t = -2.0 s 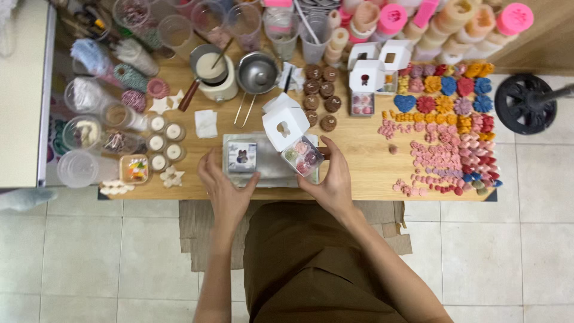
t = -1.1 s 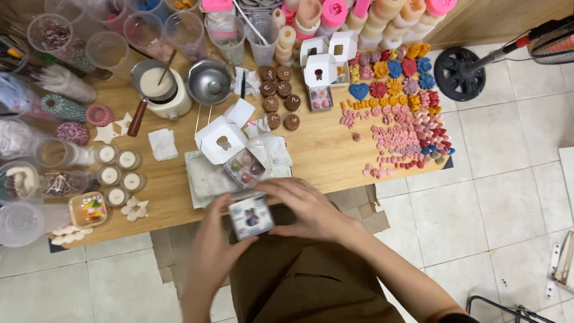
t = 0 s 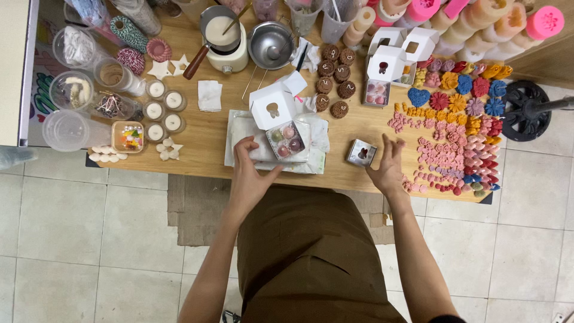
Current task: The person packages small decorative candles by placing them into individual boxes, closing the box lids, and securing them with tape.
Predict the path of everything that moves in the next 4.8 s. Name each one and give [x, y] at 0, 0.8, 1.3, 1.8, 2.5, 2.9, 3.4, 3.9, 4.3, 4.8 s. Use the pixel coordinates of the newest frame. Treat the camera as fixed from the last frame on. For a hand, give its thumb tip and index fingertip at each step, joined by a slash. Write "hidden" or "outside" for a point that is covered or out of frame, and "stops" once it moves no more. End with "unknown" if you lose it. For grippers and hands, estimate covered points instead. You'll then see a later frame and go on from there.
open white gift box of four candles: [286, 141] [297, 143] [294, 143] [294, 142] [294, 139] [298, 139] [303, 141] stops
left hand: [282, 166]/[254, 142] [298, 172]/[284, 164] [286, 134]/[286, 127] [282, 130]/[286, 126] [287, 130]/[283, 124] [286, 130]/[286, 120] [298, 128]/[303, 121] [299, 127]/[307, 117] [302, 128]/[307, 122] [298, 134]/[301, 126]
right hand: [367, 167]/[385, 134] [318, 144]/[324, 130] [300, 140]/[301, 131] [298, 137]/[300, 130] [296, 141]/[297, 137] [310, 136]/[313, 128] [310, 139]/[312, 131] stops

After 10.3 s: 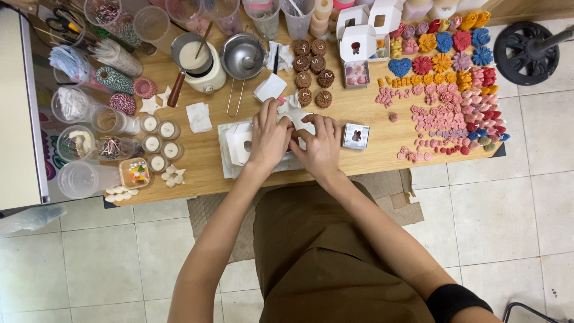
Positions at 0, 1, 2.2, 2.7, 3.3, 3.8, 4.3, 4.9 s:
open white gift box of four candles: [292, 137] [295, 136] [282, 139] [278, 140] [279, 140] [274, 145] [272, 149] [270, 150]
left hand: [291, 131]/[287, 124] [291, 125]/[288, 124] [288, 170]/[271, 153] [279, 166]/[256, 125] [283, 155]/[261, 121] [288, 165]/[258, 132] [281, 168]/[263, 148] [279, 169]/[261, 148]
right hand: [294, 142]/[297, 134] [295, 140]/[300, 134] [300, 152]/[301, 129] [296, 124]/[288, 112] [297, 141]/[293, 134] [284, 152]/[280, 140] [276, 162]/[278, 153] [275, 163]/[271, 153]

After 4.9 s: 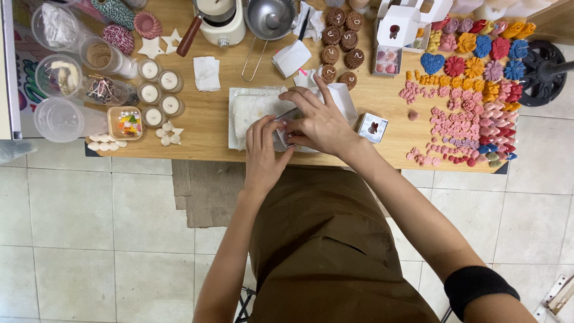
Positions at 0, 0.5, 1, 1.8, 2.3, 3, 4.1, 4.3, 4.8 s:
small purple candle: hidden hidden hidden [347, 78] [294, 118] [283, 128] [285, 129] [285, 129] hidden
left hand: [293, 149]/[279, 123] [294, 149]/[282, 125] [294, 149]/[281, 135] [294, 146]/[289, 142] [293, 146]/[287, 140] [288, 145]/[286, 137] [285, 145]/[287, 138] [285, 146]/[286, 138] [286, 145]/[279, 131]
right hand: [291, 143]/[289, 131] [290, 142]/[293, 133] [292, 143]/[295, 134] [361, 74]/[349, 76] [302, 114]/[297, 111] [288, 130]/[285, 120] [289, 117]/[290, 115] [288, 119]/[289, 116] [286, 124]/[287, 118]

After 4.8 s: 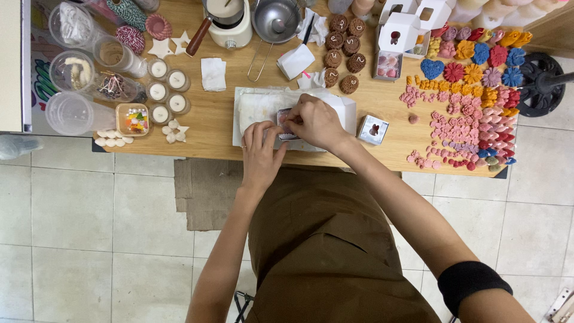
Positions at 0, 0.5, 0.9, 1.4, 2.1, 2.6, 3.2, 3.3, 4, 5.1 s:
small pale pink candle: [304, 130] [304, 130] hidden hidden hidden [320, 113] [308, 120] [302, 120] [317, 105] [310, 118]
left hand: [287, 145]/[281, 130] [291, 148]/[282, 131] [297, 145]/[293, 134] [297, 145]/[295, 138] [304, 146]/[300, 137] [309, 147]/[300, 135] [306, 145]/[299, 139] [306, 145]/[299, 138] [298, 138]/[300, 136] [298, 138]/[298, 134]
right hand: [288, 124]/[289, 118] [300, 117]/[299, 111] [300, 137]/[301, 128] [304, 134]/[303, 127] [300, 129]/[302, 123] [328, 108]/[332, 100] [314, 113]/[316, 106] [308, 113]/[311, 106] [326, 101]/[331, 92] [317, 111]/[320, 105]

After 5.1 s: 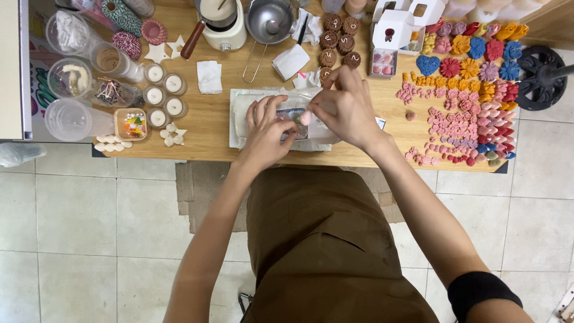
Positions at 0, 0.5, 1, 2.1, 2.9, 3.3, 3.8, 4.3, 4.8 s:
small pale pink candle: [306, 118] [301, 126] [299, 129] [297, 132] [296, 133] hidden hidden hidden hidden
left hand: [295, 138]/[294, 134] [293, 139]/[290, 135] [286, 139]/[280, 130] [283, 142]/[283, 138] [284, 146]/[281, 142] [289, 151]/[282, 143] [289, 154]/[284, 146] [290, 152]/[283, 138] [286, 153]/[275, 136]
right hand: [312, 110]/[315, 105] [306, 119]/[309, 113] [303, 128]/[303, 122] [306, 140]/[302, 135] [306, 139]/[303, 135] [306, 139]/[303, 135] [308, 139]/[305, 135] [307, 140]/[305, 135] [291, 147]/[288, 140]

